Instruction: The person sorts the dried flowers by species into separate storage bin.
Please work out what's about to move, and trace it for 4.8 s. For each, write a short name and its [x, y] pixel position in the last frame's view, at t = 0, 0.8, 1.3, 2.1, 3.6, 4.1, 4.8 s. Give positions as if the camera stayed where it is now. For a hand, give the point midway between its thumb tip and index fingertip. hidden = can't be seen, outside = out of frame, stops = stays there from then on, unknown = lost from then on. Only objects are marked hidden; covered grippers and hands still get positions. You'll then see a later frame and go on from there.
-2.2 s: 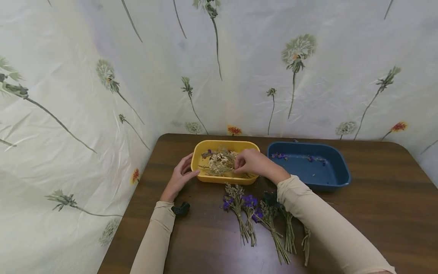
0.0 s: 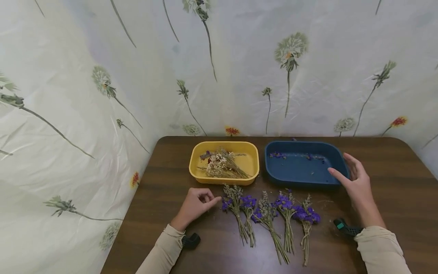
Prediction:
purple dried flower bunch: [235, 210] [232, 208] [230, 208] [228, 206] [227, 205] [228, 204] [239, 193]
left hand: [226, 199] [240, 213] [237, 213] [236, 209] [235, 207] [235, 206] [246, 196]
right hand: [342, 160] [342, 167] stops

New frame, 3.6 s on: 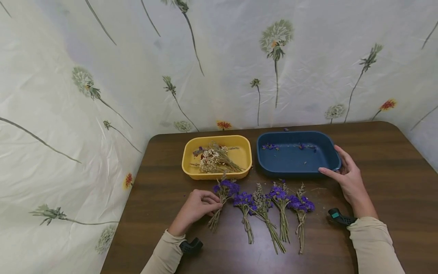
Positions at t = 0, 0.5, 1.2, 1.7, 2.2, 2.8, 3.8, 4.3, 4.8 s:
purple dried flower bunch: [222, 200] [222, 200] [233, 188] [247, 170] [264, 154] [278, 147] [287, 153] stops
left hand: [230, 202] [229, 201] [240, 190] [253, 173] [268, 159] [282, 151] [285, 154] [289, 157] [284, 150]

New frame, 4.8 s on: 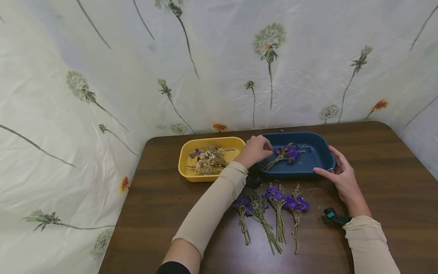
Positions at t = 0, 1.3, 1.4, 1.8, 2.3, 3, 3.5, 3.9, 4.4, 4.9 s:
purple dried flower bunch: [242, 214] [242, 214] [242, 214] [242, 214] [240, 210] [238, 205] [240, 201] [242, 196] [252, 184] [266, 170]
left hand: [279, 151] [250, 184] [250, 189] [250, 213] [246, 211] [243, 207] [245, 204] [248, 199] [256, 187] [269, 174]

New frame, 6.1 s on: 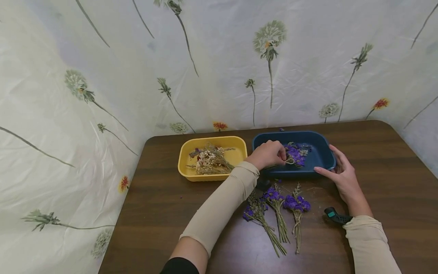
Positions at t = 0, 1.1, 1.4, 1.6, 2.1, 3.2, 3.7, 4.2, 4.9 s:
purple dried flower bunch: [262, 220] [262, 220] [262, 220] [262, 220] [262, 220] [249, 214] [243, 211] [242, 208] [243, 203]
left hand: [291, 162] [288, 157] [281, 158] [277, 163] [277, 197] [262, 219] [255, 214] [249, 207] [251, 200]

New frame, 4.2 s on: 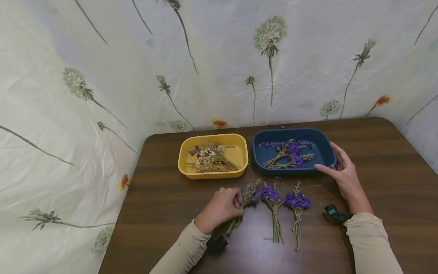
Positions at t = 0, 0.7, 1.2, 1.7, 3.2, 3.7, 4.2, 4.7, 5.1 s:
purple dried flower bunch: [242, 206] [243, 201] [242, 201] [240, 199] [264, 163] [279, 153] [287, 152] [289, 156] [289, 158]
left hand: [249, 205] [251, 198] [247, 202] [246, 199] [267, 164] [282, 156] [291, 153] [293, 159] [290, 156]

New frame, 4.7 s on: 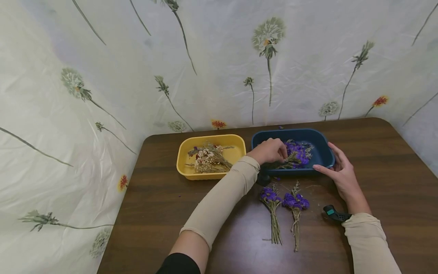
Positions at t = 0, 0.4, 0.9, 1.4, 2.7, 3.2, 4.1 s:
purple dried flower bunch: [272, 209] [272, 209] [272, 209] [272, 209] [261, 200] [261, 198] [266, 177]
left hand: [292, 160] [289, 157] [280, 163] [276, 196] [266, 200] [263, 198] [268, 180]

